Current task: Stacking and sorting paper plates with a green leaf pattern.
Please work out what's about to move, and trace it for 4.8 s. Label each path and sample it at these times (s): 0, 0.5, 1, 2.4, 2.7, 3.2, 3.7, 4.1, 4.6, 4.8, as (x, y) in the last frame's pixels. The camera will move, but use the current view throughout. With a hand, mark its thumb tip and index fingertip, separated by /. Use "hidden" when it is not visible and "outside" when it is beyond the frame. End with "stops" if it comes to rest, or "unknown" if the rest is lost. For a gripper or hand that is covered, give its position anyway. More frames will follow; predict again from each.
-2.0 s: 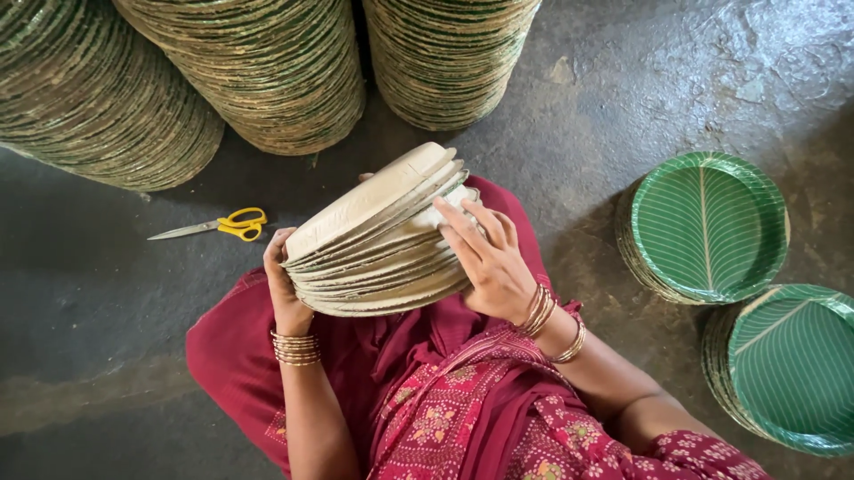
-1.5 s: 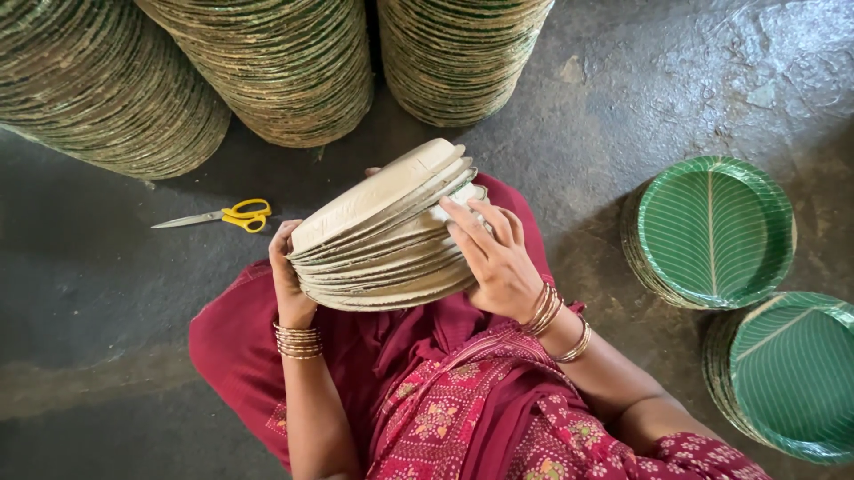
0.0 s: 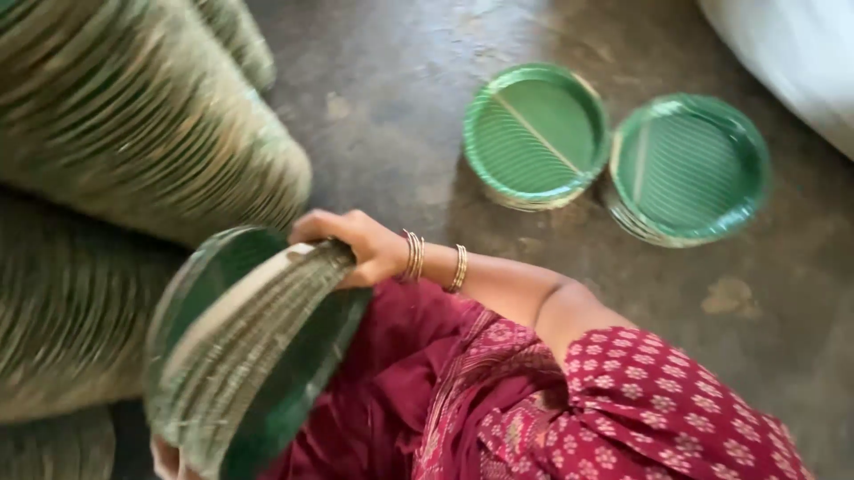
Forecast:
stack of green leaf-pattern paper plates: (267, 357) (570, 93) (593, 129) (597, 146) stops
stack of green leaf-pattern paper plates: (200, 287) (201, 335) (201, 370) outside outside outside (218, 349) (207, 369) (200, 392) (210, 404)
right hand: (332, 282)/(300, 240) (627, 136)/(629, 118) (585, 175)/(605, 198) outside outside (118, 71)/outside (297, 307)/(241, 231) (273, 336)/(184, 285) (298, 355)/(253, 337) (287, 361)/(241, 327)

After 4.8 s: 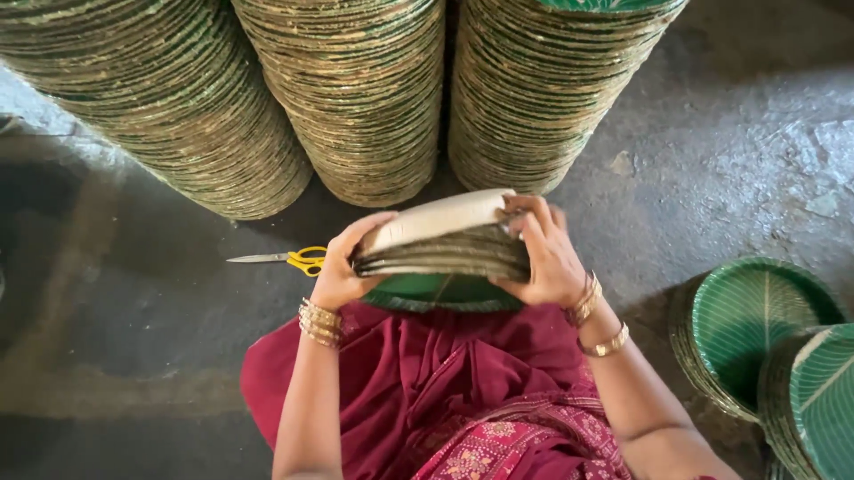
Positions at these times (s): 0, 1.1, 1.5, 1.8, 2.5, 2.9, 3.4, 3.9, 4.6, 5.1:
stack of green leaf-pattern paper plates: (438, 251) (443, 306) (435, 301) (433, 259) (406, 256) (403, 254) (404, 257) (402, 269) stops
left hand: (392, 272)/(388, 218) (380, 328)/(387, 276) (377, 301)/(368, 239) (370, 268)/(360, 238) (343, 275)/(334, 255) stops
right hand: (496, 278)/(509, 229) (521, 346)/(524, 284) (517, 333)/(509, 264) (487, 289)/(510, 234) (469, 297)/(472, 278) (462, 303)/(460, 286) (459, 304)/(472, 278) (466, 310)/(466, 292) stops

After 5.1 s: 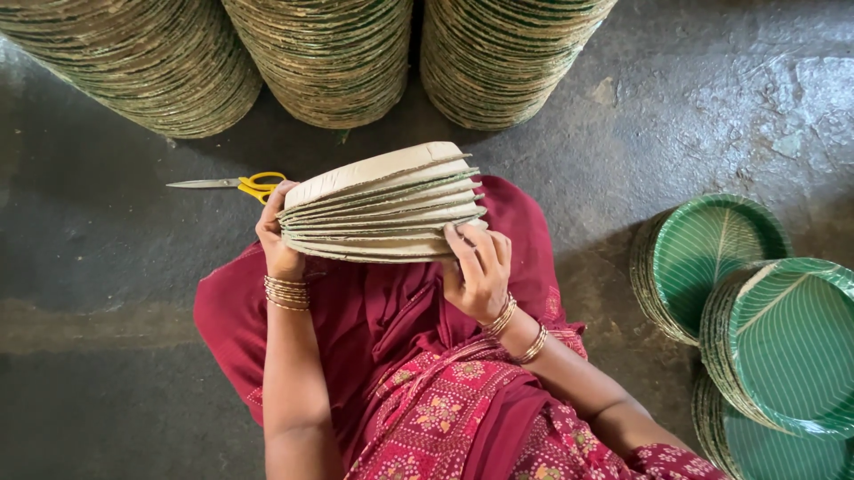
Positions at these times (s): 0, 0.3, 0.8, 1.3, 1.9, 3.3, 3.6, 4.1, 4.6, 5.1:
stack of green leaf-pattern paper plates: (382, 205) (382, 208) (384, 218) (382, 219) (382, 220) (386, 240) (388, 238) (431, 168) (778, 235) outside
left hand: (308, 209)/(297, 183) (309, 208)/(299, 185) (314, 213)/(302, 191) (314, 213)/(302, 190) (314, 214)/(302, 190) (326, 232)/(313, 198) (334, 242)/(319, 197) (350, 244)/(333, 196) (362, 247)/(356, 208) (368, 237)/(360, 207)
right hand: (452, 257)/(451, 226) (457, 257)/(450, 230) (449, 259)/(459, 219) (450, 257)/(454, 226) (442, 265)/(455, 202) (453, 278)/(452, 216) (458, 273)/(464, 226) (572, 202)/(606, 159) (736, 324)/(730, 327) outside

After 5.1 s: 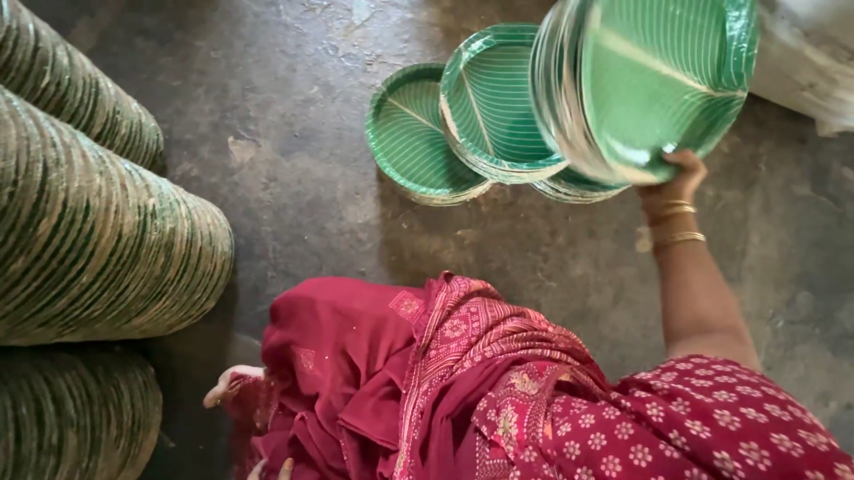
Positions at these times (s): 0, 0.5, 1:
stack of green leaf-pattern paper plates: (647, 80) (570, 268) (573, 262)
left hand: (288, 443)/(252, 441) (284, 443)/(256, 450) (299, 448)/(275, 452)
right hand: (673, 153)/(673, 148) (619, 240)/(613, 226) (591, 196)/(602, 192)

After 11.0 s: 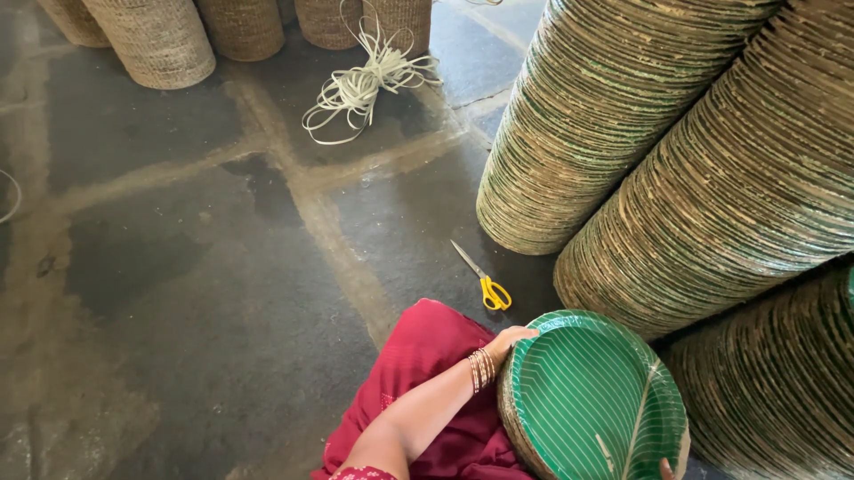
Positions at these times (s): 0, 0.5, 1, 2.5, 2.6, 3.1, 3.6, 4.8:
left hand: (535, 332)/(541, 340) (529, 334)/(538, 338) (532, 364)/(538, 322) (537, 367)/(553, 326) (536, 369)/(552, 327) (538, 375)/(550, 331) stops

